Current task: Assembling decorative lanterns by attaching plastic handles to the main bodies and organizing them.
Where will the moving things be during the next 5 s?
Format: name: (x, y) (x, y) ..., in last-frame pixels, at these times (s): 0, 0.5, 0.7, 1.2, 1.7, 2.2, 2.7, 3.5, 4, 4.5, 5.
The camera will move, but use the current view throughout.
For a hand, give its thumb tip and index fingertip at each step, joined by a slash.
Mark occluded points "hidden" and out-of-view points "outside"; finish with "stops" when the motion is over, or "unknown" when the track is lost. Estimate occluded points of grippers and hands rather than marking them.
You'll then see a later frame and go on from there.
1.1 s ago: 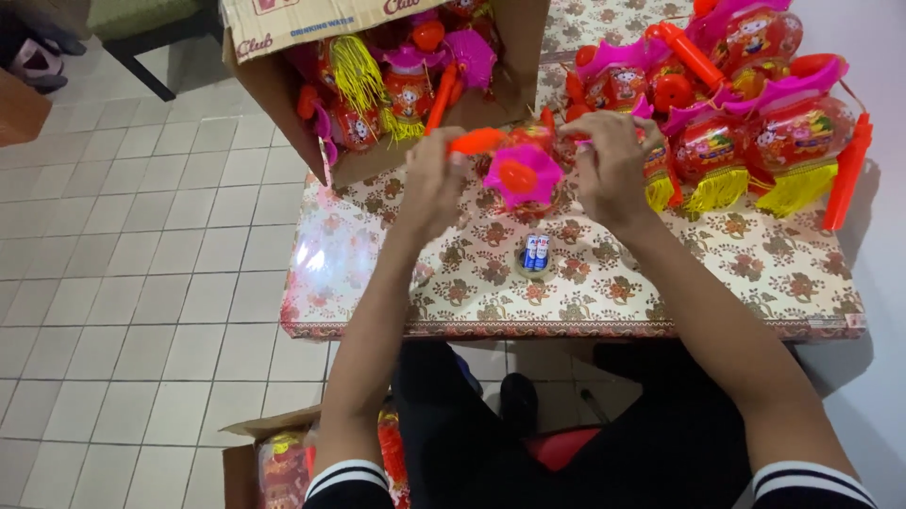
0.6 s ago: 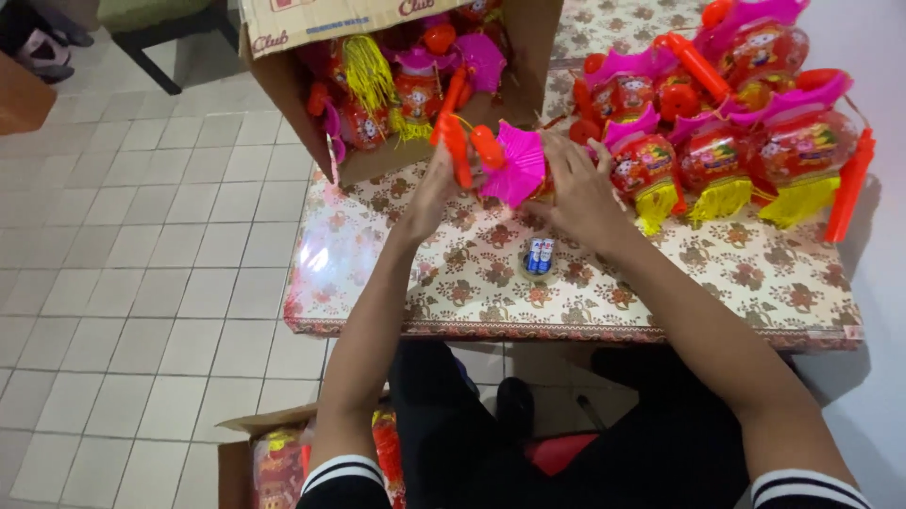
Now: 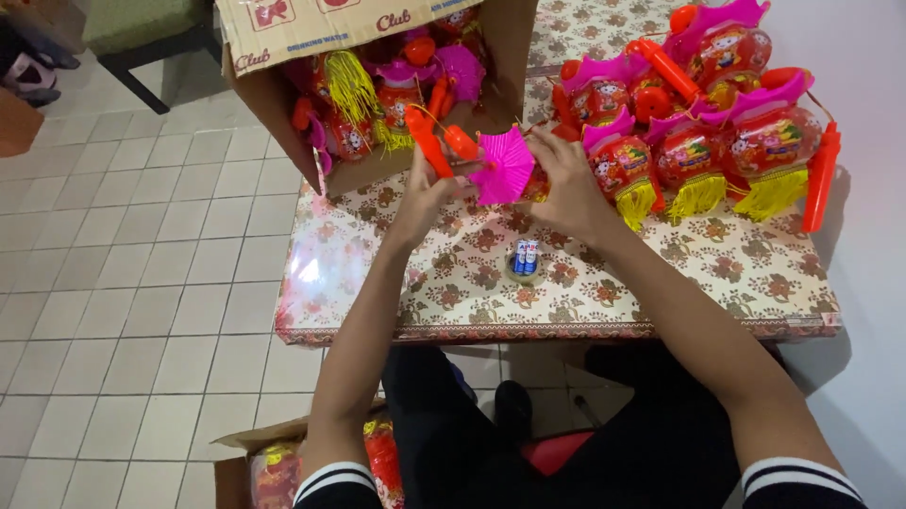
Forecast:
red lantern with pink roof, yellow tassel and orange handle: (505, 165) (511, 156) (505, 154) (479, 143) (488, 143) (482, 145) (486, 141) (485, 137) (453, 133) (466, 135) (479, 142)
left hand: (464, 179)/(452, 134) (506, 209)/(469, 158) (504, 199)/(460, 152) (474, 164)/(419, 135) (472, 174)/(438, 142) (454, 169)/(432, 156) (468, 177)/(452, 156) (475, 174)/(444, 141) (450, 172)/(417, 149) (474, 171)/(426, 148) (480, 173)/(447, 153)
right hand: (500, 210)/(519, 146) (512, 184)/(534, 141) (515, 168)/(519, 147) (524, 165)/(536, 207) (531, 166)/(528, 139) (523, 185)/(527, 171) (534, 160)/(524, 150) (528, 177)/(529, 164) (518, 185)/(519, 177) (511, 199)/(518, 197) (512, 202)/(514, 218)

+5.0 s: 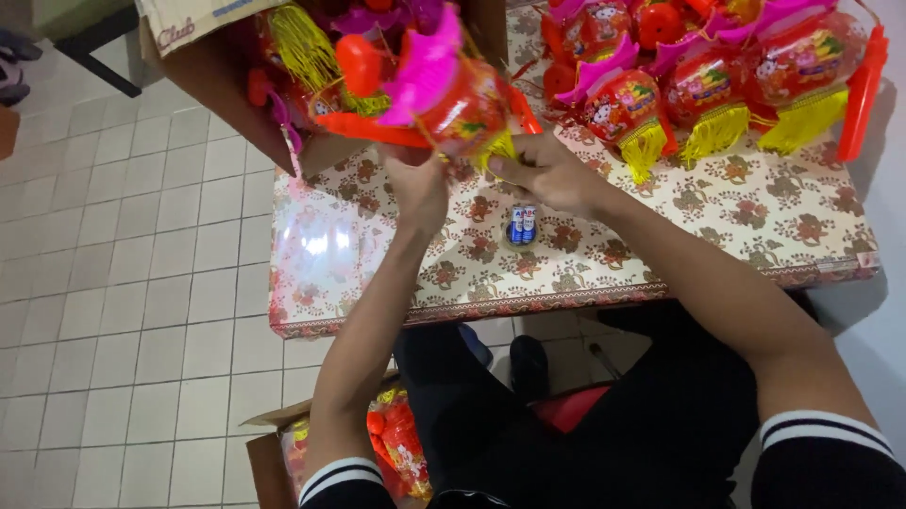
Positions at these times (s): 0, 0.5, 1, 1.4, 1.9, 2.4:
red lantern with pink roof, yellow tassel and orange handle: (454, 99) (483, 118) (464, 109) (420, 94) (448, 97) (444, 91)
left hand: (459, 135)/(422, 115) (452, 158)/(429, 110) (434, 145)/(424, 113) (388, 129)/(380, 108) (429, 133)/(407, 118) (429, 125)/(410, 122)
right hand: (498, 166)/(502, 184) (504, 176)/(491, 157) (497, 174)/(483, 158) (502, 171)/(503, 187) (489, 165)/(477, 136) (500, 149)/(512, 80)

